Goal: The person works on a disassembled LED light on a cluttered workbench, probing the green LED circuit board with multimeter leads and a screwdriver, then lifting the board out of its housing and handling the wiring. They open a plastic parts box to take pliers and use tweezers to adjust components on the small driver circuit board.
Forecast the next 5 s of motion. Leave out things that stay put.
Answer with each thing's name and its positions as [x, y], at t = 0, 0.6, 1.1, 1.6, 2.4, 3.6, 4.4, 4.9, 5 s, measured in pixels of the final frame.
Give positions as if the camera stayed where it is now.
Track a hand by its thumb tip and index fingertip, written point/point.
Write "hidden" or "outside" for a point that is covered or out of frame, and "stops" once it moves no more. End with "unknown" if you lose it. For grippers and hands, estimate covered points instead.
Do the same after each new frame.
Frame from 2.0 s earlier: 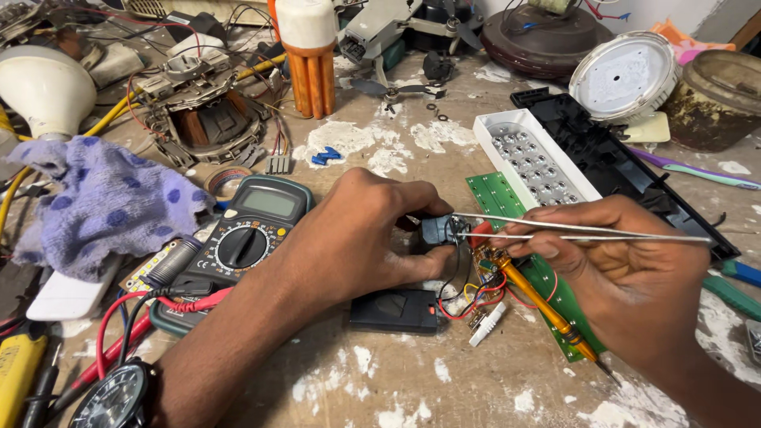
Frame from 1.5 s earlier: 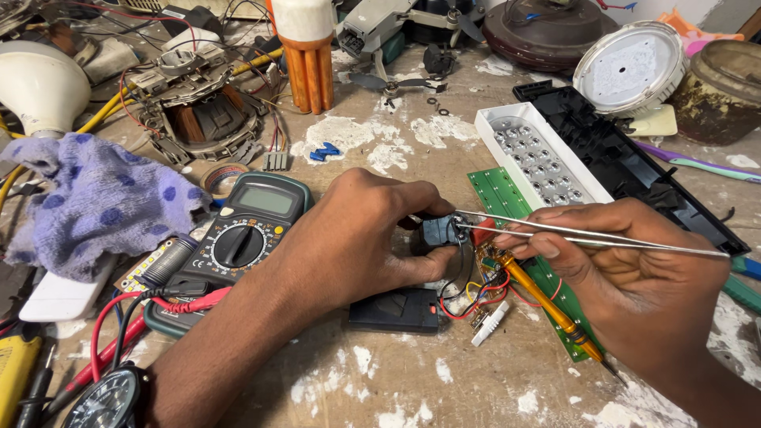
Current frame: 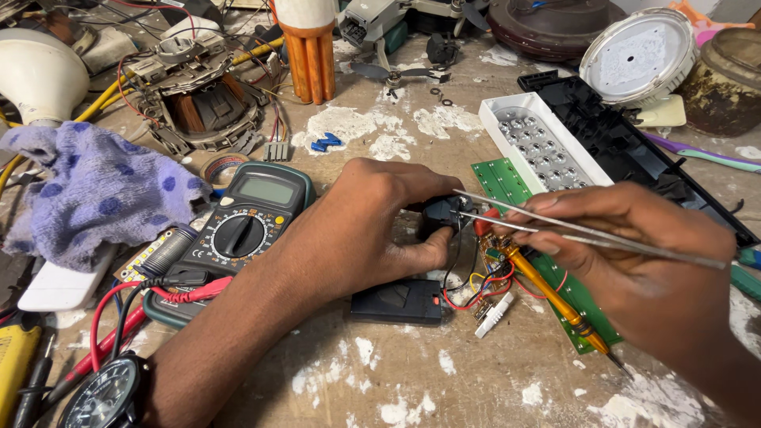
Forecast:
metal tweezers: [589, 234] [587, 201] [574, 200] [568, 196] [560, 192] [567, 187] [667, 163] [589, 197] [575, 203]
small black battery with wired terminals: [441, 216] [438, 215] [437, 213] [436, 214] [436, 213] [438, 214] [442, 200] [438, 191] [438, 191]
left hand: [442, 241]/[455, 191] [437, 240]/[455, 186] [435, 235]/[453, 188] [435, 238]/[457, 190] [434, 236]/[454, 186] [432, 237]/[452, 187] [433, 225]/[444, 168] [443, 212]/[465, 147] [475, 247]/[446, 216]
right hand: [544, 238]/[548, 211] [555, 211]/[545, 193] [556, 211]/[542, 198] [551, 207]/[536, 198] [558, 194]/[533, 194] [564, 189]/[540, 195] [595, 183]/[599, 166] [536, 211]/[524, 185] [528, 219]/[515, 192]

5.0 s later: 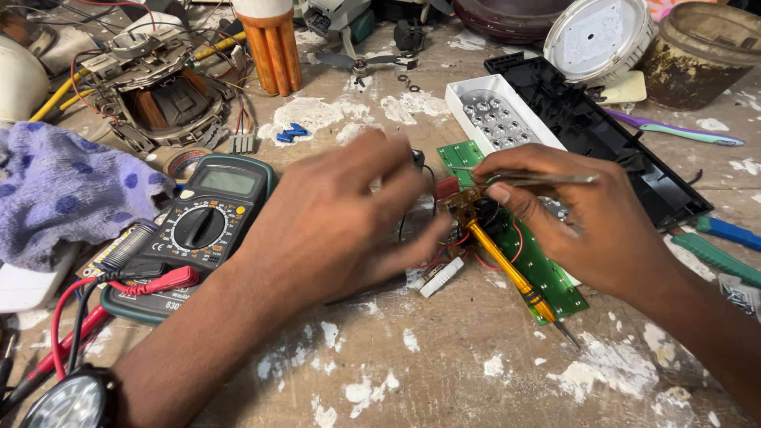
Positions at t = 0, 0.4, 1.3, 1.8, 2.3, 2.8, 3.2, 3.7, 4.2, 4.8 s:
metal tweezers: [537, 180] [538, 184] [582, 184] [526, 207] [619, 168] [526, 186] [503, 202] [524, 216] [527, 195] [536, 210]
small black battery with wired terminals: [415, 164] [415, 164] [415, 164] [415, 164] [415, 164] [406, 184] [397, 152] hidden hidden hidden
left hand: [438, 227]/[411, 198] [433, 296]/[405, 259] [436, 261]/[419, 249] [434, 240]/[419, 237] [414, 242]/[418, 227] [425, 213]/[430, 176] [437, 239]/[452, 203] [438, 247]/[459, 194] [437, 239]/[461, 193] [428, 226]/[449, 187]
right hand: [494, 199]/[480, 173] [493, 201]/[481, 176] [529, 183]/[533, 163] [484, 220]/[474, 192] [559, 178]/[554, 191] [513, 208]/[498, 174] [503, 230]/[486, 200] [515, 241]/[498, 211] [503, 218]/[505, 208] [514, 260]/[502, 243]

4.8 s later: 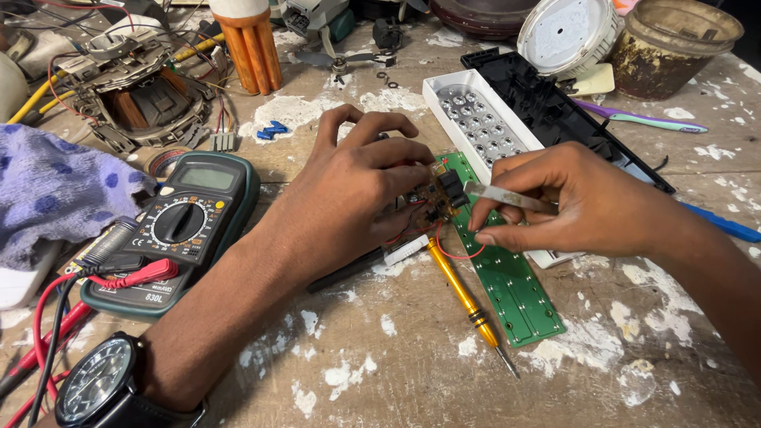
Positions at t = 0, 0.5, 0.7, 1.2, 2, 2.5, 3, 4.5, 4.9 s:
metal tweezers: [511, 199] [501, 204] [508, 192] [505, 216] [493, 216] outside hidden [680, 227] [625, 182]
small brown driver circuit board with wires: [433, 196] [437, 181] [438, 178] [436, 170] [438, 166] [437, 165] [447, 164] [437, 172] [437, 169]
gold precision screwdriver: [466, 300] [466, 300] [466, 300] [466, 300] [466, 300] [466, 300] [252, 425] [638, 249] [666, 233]
left hand: [407, 217]/[426, 178] [413, 211]/[422, 172] [416, 211]/[428, 174] [421, 205]/[419, 176] [429, 201]/[421, 172] [432, 199]/[423, 168] [438, 196]/[431, 167] [416, 203]/[418, 177] [421, 202]/[423, 177]
right hand: [491, 248]/[481, 233] [471, 232]/[472, 218] [475, 220]/[469, 204] [478, 240]/[464, 218] [469, 232]/[464, 198] [410, 388]/[366, 375] outside [668, 259]/[658, 230] [609, 209]/[599, 171]

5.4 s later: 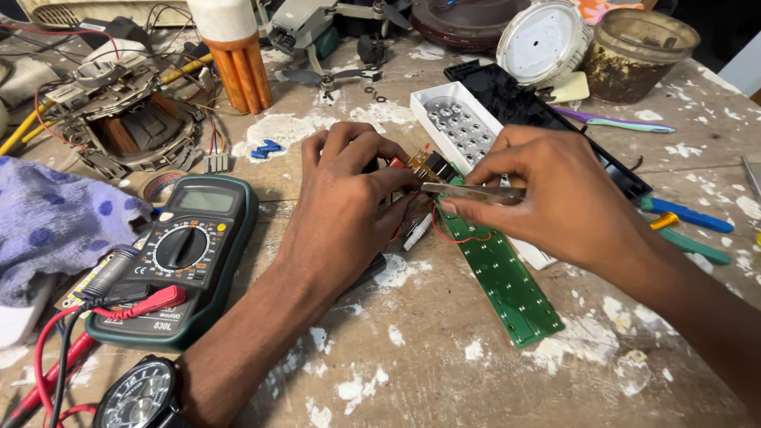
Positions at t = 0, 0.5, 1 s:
metal tweezers: [472, 193] [470, 208] [472, 219]
left hand: [417, 205]/[412, 183] [408, 203]/[408, 181] [403, 192]/[400, 170]
right hand: [453, 214]/[472, 184] [461, 230]/[452, 202] [469, 236]/[448, 203]

